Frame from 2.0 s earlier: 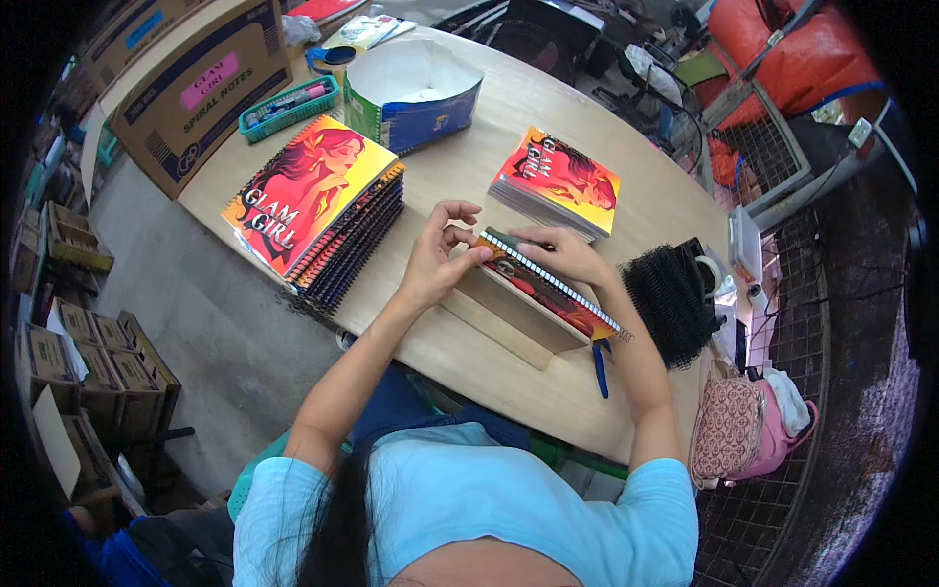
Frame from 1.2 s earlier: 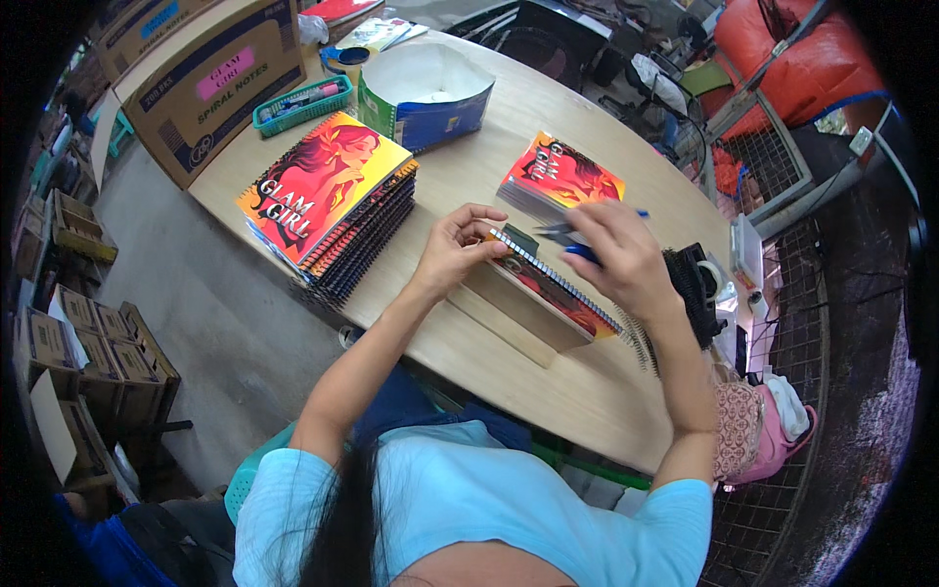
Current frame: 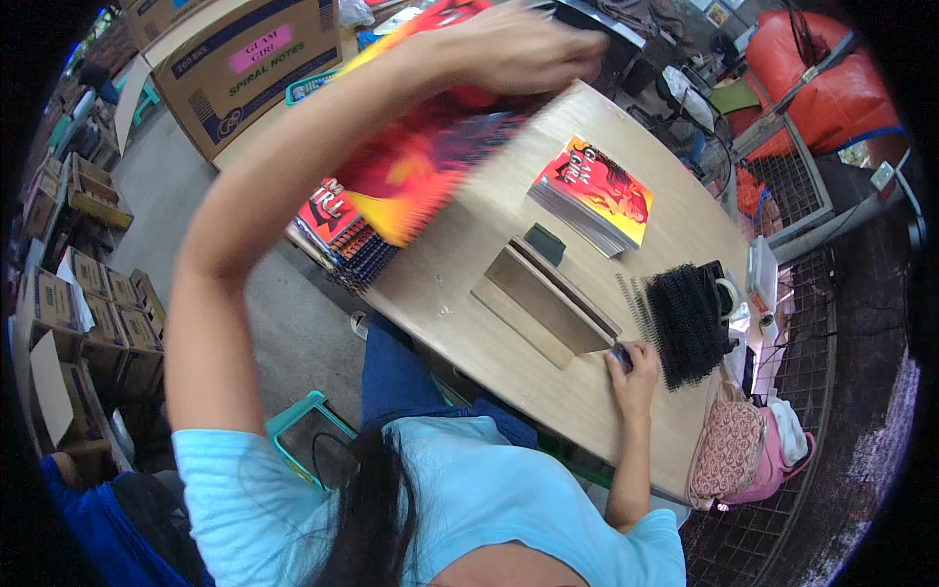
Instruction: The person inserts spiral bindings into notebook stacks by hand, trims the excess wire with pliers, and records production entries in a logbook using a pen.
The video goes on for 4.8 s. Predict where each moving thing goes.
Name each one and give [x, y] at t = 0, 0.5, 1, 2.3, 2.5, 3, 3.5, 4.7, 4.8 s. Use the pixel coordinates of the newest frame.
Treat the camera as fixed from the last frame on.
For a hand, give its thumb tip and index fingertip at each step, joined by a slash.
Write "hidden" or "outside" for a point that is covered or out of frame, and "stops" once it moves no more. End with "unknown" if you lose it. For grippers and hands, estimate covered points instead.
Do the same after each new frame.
dark green rubber pad: [544, 244] [544, 244] [544, 244] [544, 244] [544, 244] [544, 244] [544, 244] [625, 322] [642, 312]
slotted wooden stand: [538, 302] [538, 302] [548, 300] [554, 312] [544, 328] stops
red and yellow Glam Girl notebook: [428, 132] [355, 180] [361, 168] stops
red and yellow Glam Girl notebook: [596, 188] [596, 188] [596, 184] [576, 283] [561, 285] [541, 273] [541, 276] [548, 288] [548, 289]
black spiral coil: hidden hidden hidden hidden [627, 294] [637, 320] [645, 335] [652, 371] [651, 367]
left hand: [586, 75]/[565, 66] [458, 148]/[457, 138] [565, 173]/[543, 164] [519, 270]/[513, 226] [517, 275]/[493, 222] [615, 321]/[621, 311] [619, 324]/[625, 316] [593, 328]/[594, 311] [592, 328]/[594, 310]
right hand: [611, 359]/[625, 348] [608, 347]/[624, 325] [592, 340]/[620, 309] [616, 346]/[614, 319] [620, 301]/[632, 289] [636, 325]/[638, 316] [630, 338]/[634, 323] [641, 337]/[619, 324] [649, 336]/[621, 324]

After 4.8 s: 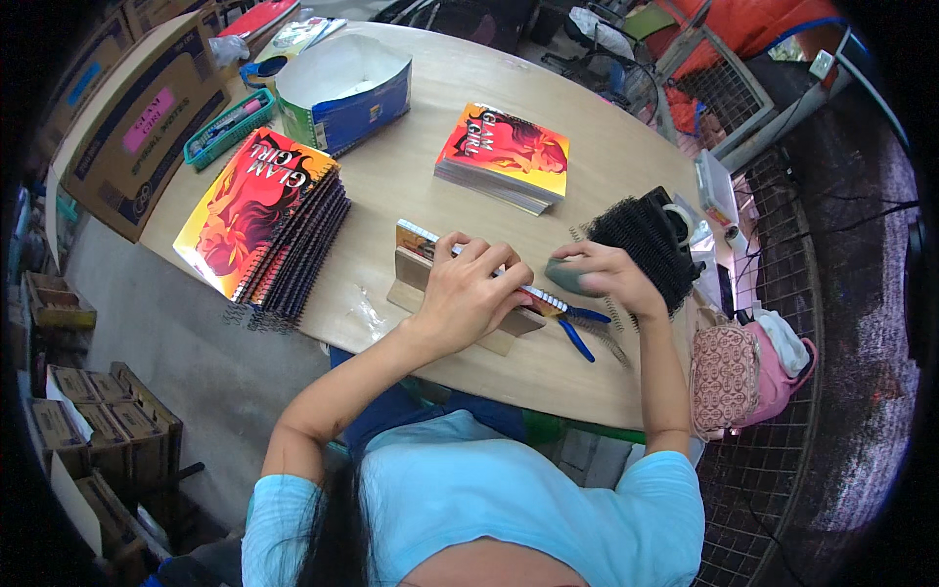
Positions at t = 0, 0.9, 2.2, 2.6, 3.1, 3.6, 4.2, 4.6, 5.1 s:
blue-handled pliers: [574, 323] [574, 323] [574, 323] [574, 323] [574, 323] [574, 323] [573, 314] [547, 233] [417, 230]
dark green rubber pad: [571, 274] [549, 261] [538, 251] [504, 238] [506, 222] [454, 225] stops
red and yellow Glam Girl notebook: [474, 270] [495, 277] stops
black spiral coil: [603, 326] [570, 301] [571, 298] [553, 287] [529, 275] [511, 267] [506, 262] [509, 261] [513, 260]
left hand: [526, 301]/[523, 282] [491, 273]/[443, 236] [481, 264]/[446, 230] [455, 249]/[433, 223] [429, 237]/[417, 214] [422, 238]/[403, 208] [430, 234]/[425, 223] [431, 231]/[425, 199] [434, 233]/[422, 192]
right hand: [591, 295]/[560, 287] [555, 256]/[530, 247] [551, 249]/[528, 241] [525, 240]/[502, 233] [507, 217]/[478, 220] [481, 207]/[467, 211] [564, 308]/[573, 282] [552, 244]/[555, 204] [464, 231]/[465, 215]

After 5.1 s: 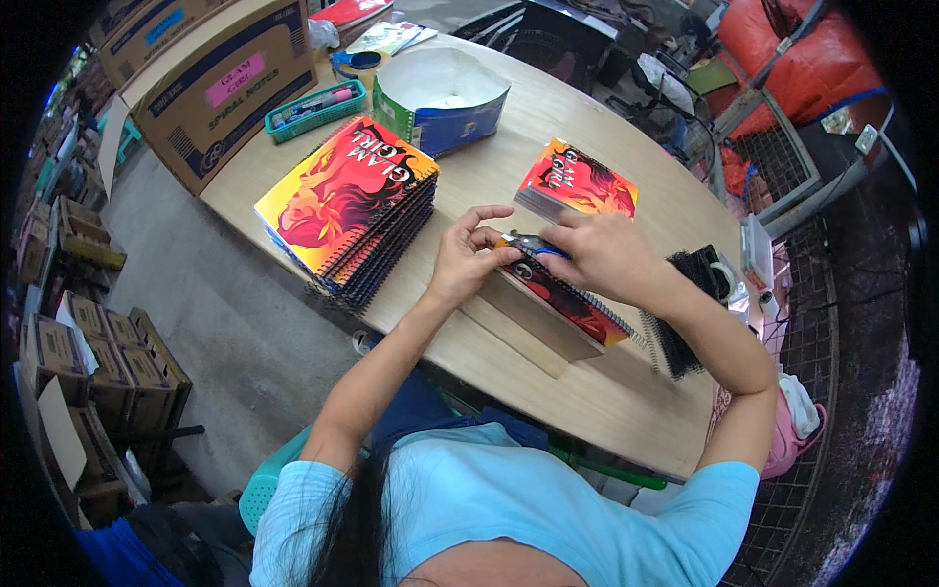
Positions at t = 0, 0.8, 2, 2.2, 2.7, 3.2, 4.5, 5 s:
blue-handled pliers: [534, 247] [619, 340] [645, 341] stops
red and yellow Glam Girl notebook: [566, 301] [361, 173] [348, 183] stops
red and yellow Glam Girl notebook: [581, 181] [581, 181] [604, 188] [535, 206] [532, 225] [572, 269] [550, 272] [547, 270]
black spiral coil: [578, 292] [390, 220] [381, 210] stops
left hand: [521, 253]/[514, 213] [311, 130]/[310, 125] [523, 187]/[517, 152] [467, 216]/[458, 170] [463, 226]/[461, 185] [502, 259]/[501, 223] [619, 308]/[620, 301] [619, 306]/[622, 294]
right hand: [553, 256]/[554, 242] [618, 336]/[624, 304] [641, 242]/[661, 219] [589, 240]/[603, 211] [589, 254]/[597, 230] [610, 297]/[620, 275] [630, 316]/[628, 304] [627, 318]/[630, 299]

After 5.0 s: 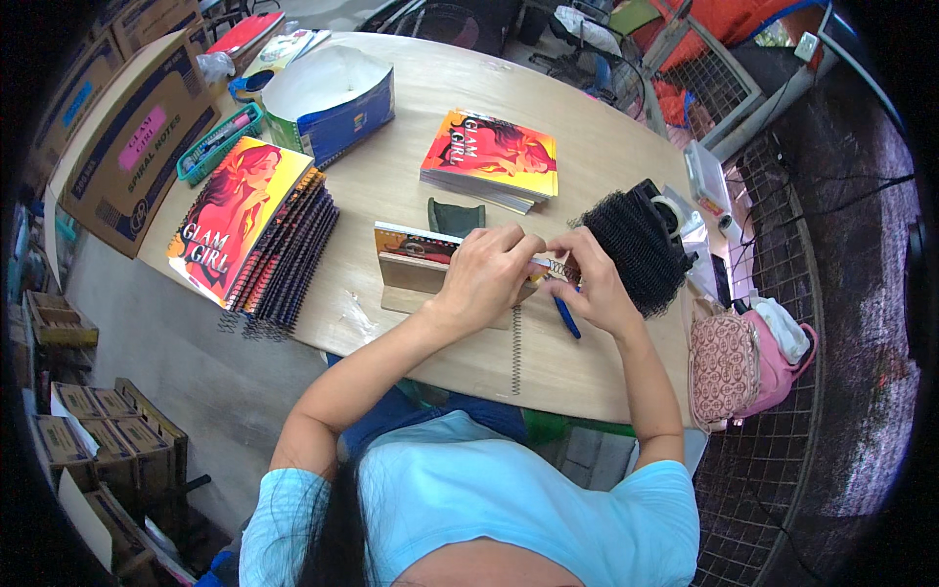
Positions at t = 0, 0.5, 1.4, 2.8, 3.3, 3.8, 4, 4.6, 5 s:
blue-handled pliers: [563, 311] [563, 311] [563, 311] [563, 311] [563, 311] [563, 311] [563, 311] [555, 282] [510, 217]
dark green rubber pad: [456, 219] [456, 219] [550, 276] [521, 236] [476, 240] [438, 232] [431, 227] [403, 216] [403, 216]
red and yellow Glam Girl notebook: [442, 248] [434, 257] [439, 261] [462, 278] [454, 274] [442, 270] [446, 269] [455, 279] [457, 280]
black spiral coil: [566, 271] [572, 330] [582, 322] [541, 291] [511, 278] [484, 269] [476, 263] stops
left hand: [537, 266]/[536, 253] [541, 307]/[539, 288] [517, 292]/[517, 255] [463, 268]/[437, 236] [440, 252]/[412, 231] [425, 243]/[400, 217] [405, 239]/[392, 223] [420, 242]/[413, 229] [421, 239]/[417, 204]
right hand: [552, 277]/[551, 255] [492, 220]/[509, 204] [575, 276]/[542, 273] [509, 241]/[493, 243] [498, 227]/[481, 234] [462, 219]/[460, 230] [458, 218]/[454, 222] [550, 283]/[559, 261] [533, 238]/[536, 198]

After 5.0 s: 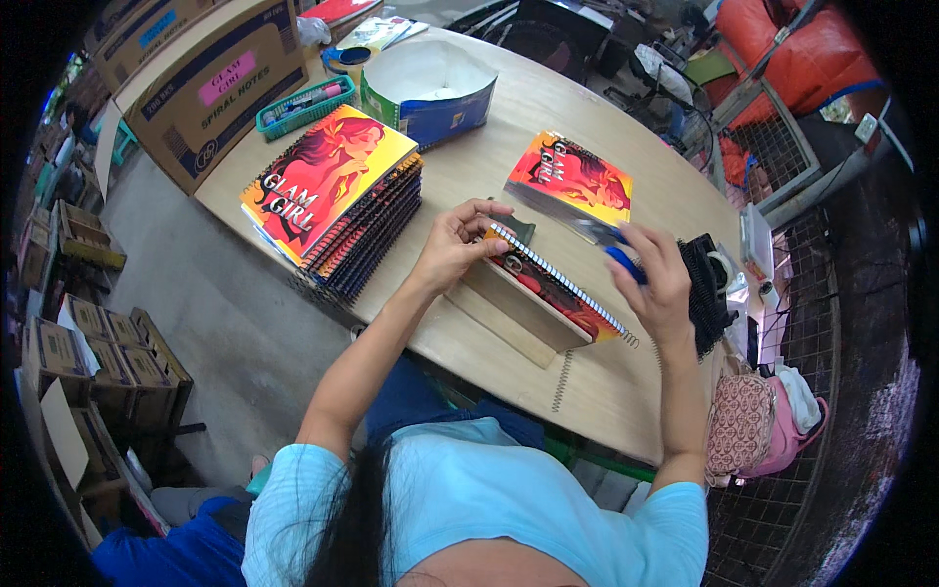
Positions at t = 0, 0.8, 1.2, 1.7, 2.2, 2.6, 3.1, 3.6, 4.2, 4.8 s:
blue-handled pliers: [613, 245] [615, 237] [612, 322] [660, 319] stops
slotted wooden stand: [519, 320] [519, 320] [519, 320] [514, 307] [516, 308] [536, 291] [544, 288] stops
red and yellow Glam Girl notebook: [555, 291] [556, 292] [479, 193] [322, 181] [332, 178] stops
red and yellow Glam Girl notebook: [572, 179] [572, 179] [572, 179] [572, 179] [572, 179] [574, 173] [562, 184] [517, 193] [538, 233] [538, 275]
black spiral coil: [565, 283] [566, 283] [530, 165] [357, 209] stops
black spiral coil: [562, 380] [562, 380] [562, 380] [580, 323] [602, 293] [602, 293] hidden hidden hidden [605, 289]
left hand: [508, 247]/[509, 212] [502, 241]/[498, 216] [499, 19]/[487, 21] [423, 145]/[424, 139] [502, 121]/[497, 102] [528, 161]/[514, 145] [488, 171]/[485, 140] [453, 188]/[452, 149] [486, 233]/[477, 183] [501, 274]/[443, 214]
right hand: [611, 268]/[623, 233] [616, 258]/[618, 247] [607, 328]/[623, 310] [576, 367]/[593, 339] [571, 350]/[596, 317] [579, 326]/[602, 301] [608, 220]/[617, 202] [571, 223]/[576, 200] [591, 262]/[595, 250] [605, 299]/[614, 288]

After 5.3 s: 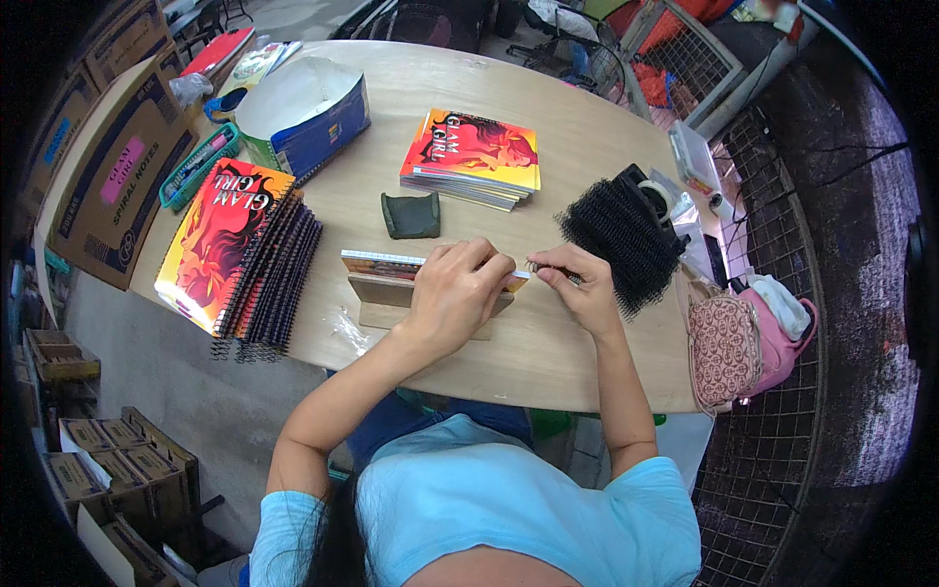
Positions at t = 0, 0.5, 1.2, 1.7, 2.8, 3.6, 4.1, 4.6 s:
dark green rubber pad: [411, 214] [411, 214] [402, 216] [548, 235] [499, 255] [456, 234] [434, 218] [420, 225]
red and yellow Glam Girl notebook: [412, 269] [410, 271] [415, 273] [407, 268] [456, 272] [469, 272] stops
black spiral coil: [540, 269] [548, 286] [549, 322] [539, 299] [555, 298] [507, 273] [469, 257] [448, 263]
left hand: [510, 279]/[508, 271] [510, 286]/[506, 275] [529, 306]/[519, 293] [497, 291]/[489, 271] [448, 270]/[406, 244] [433, 258]/[402, 229] [391, 248]/[366, 220] [391, 252]/[361, 215]
right hand: [541, 272]/[534, 260] [536, 286]/[534, 264] [394, 214]/[426, 193] [571, 236]/[526, 232] [510, 265]/[494, 245] [470, 234]/[447, 227] [433, 229]/[433, 208] [424, 241]/[423, 218]

